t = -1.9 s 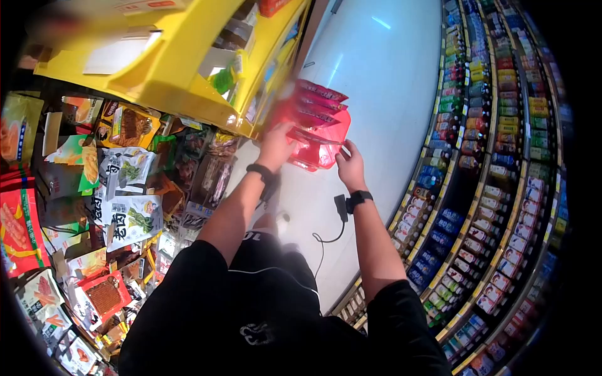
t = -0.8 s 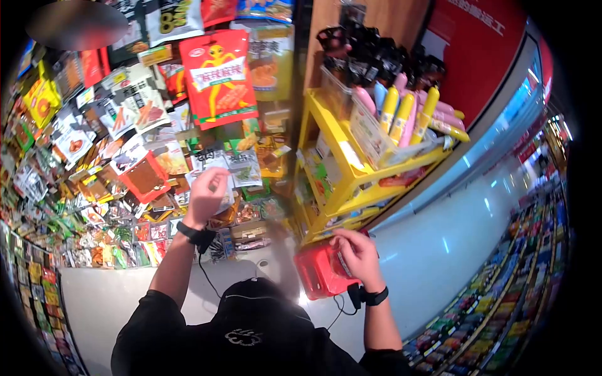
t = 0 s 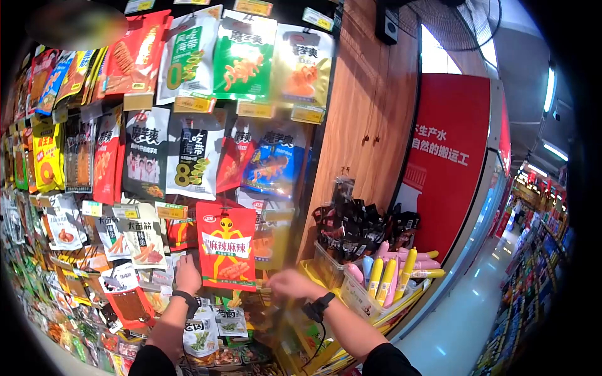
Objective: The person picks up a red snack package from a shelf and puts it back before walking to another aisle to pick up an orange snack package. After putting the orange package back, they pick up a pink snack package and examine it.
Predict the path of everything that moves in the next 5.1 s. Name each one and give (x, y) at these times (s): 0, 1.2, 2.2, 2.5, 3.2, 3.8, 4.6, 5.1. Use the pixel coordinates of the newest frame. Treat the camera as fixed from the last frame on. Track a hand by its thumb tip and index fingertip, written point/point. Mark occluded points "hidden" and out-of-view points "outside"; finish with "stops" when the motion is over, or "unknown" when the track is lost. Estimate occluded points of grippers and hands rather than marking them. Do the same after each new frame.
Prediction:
left hand: (193, 265)/(190, 254) (197, 269)/(186, 264) stops
right hand: (271, 281)/(268, 283) (283, 276)/(281, 280) (285, 278)/(282, 278) (282, 275)/(276, 271) (290, 259)/(291, 240) (293, 257)/(292, 242) (290, 263)/(286, 258) (288, 264)/(282, 260)

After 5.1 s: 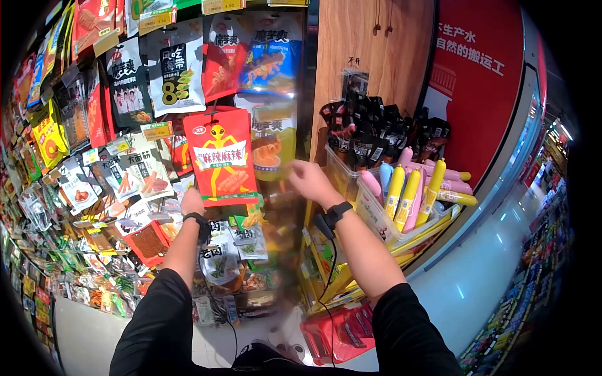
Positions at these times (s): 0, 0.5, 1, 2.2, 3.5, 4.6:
right hand: (291, 172)/(286, 168) (293, 170)/(291, 150) (286, 177)/(281, 157) (284, 184)/(279, 174) (283, 187)/(279, 183) (287, 177)/(284, 150)

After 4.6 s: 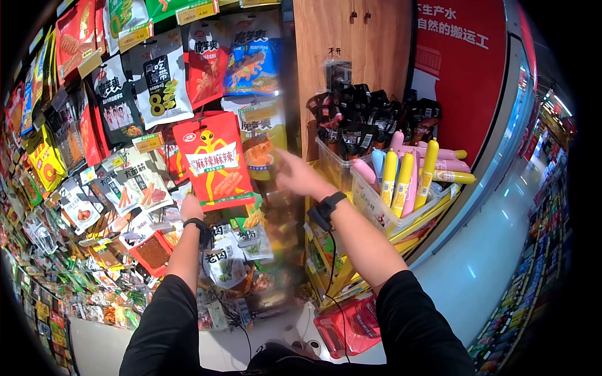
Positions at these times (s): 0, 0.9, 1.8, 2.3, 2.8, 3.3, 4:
right hand: (280, 174)/(274, 147) (280, 168)/(276, 151) (280, 167)/(274, 157) (283, 169)/(276, 160) (280, 174)/(274, 165) (280, 177)/(274, 171) (277, 182)/(273, 179)

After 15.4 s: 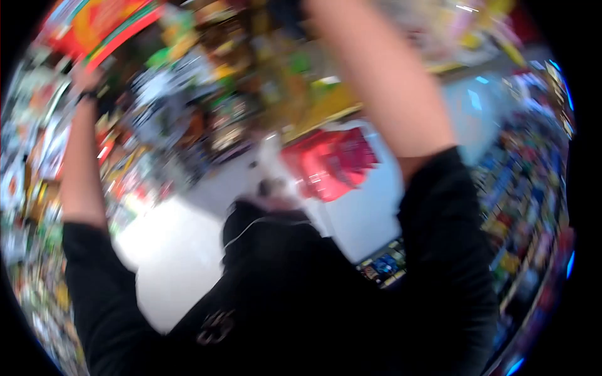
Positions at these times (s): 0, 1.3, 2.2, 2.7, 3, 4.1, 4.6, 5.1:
pink snack package: (339, 162) (339, 162) (339, 162) (339, 162) (338, 162) (338, 160) (332, 166) (325, 173)

